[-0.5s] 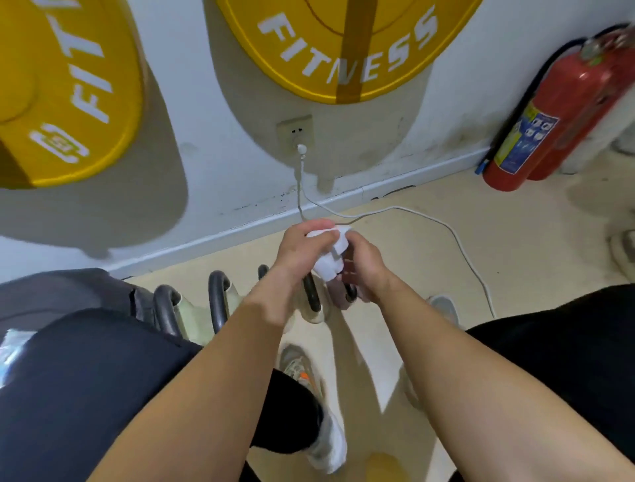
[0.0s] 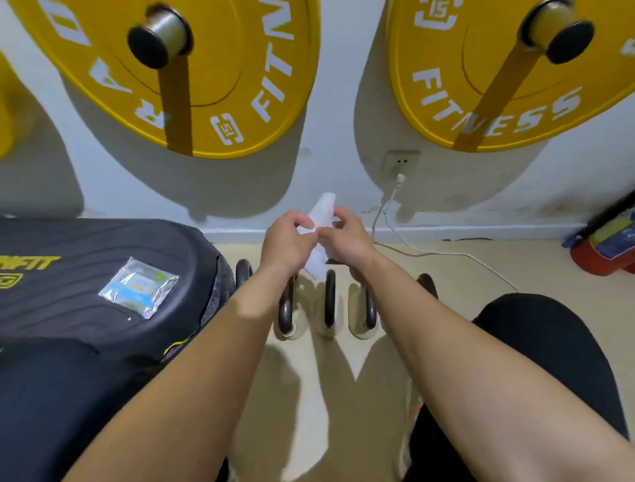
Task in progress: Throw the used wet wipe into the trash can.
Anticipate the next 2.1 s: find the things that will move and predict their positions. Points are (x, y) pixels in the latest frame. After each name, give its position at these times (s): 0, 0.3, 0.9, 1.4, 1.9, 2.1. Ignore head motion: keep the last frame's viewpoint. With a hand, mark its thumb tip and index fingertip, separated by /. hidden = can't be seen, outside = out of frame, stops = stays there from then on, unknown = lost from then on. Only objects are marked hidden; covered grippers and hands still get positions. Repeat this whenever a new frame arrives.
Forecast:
white crumpled wet wipe: (319, 231) (248, 233) outside hidden outside outside
left hand: (309, 232)/(312, 225) (245, 227)/(246, 228) outside unknown
right hand: (322, 236)/(319, 223) (250, 223)/(242, 224) outside unknown

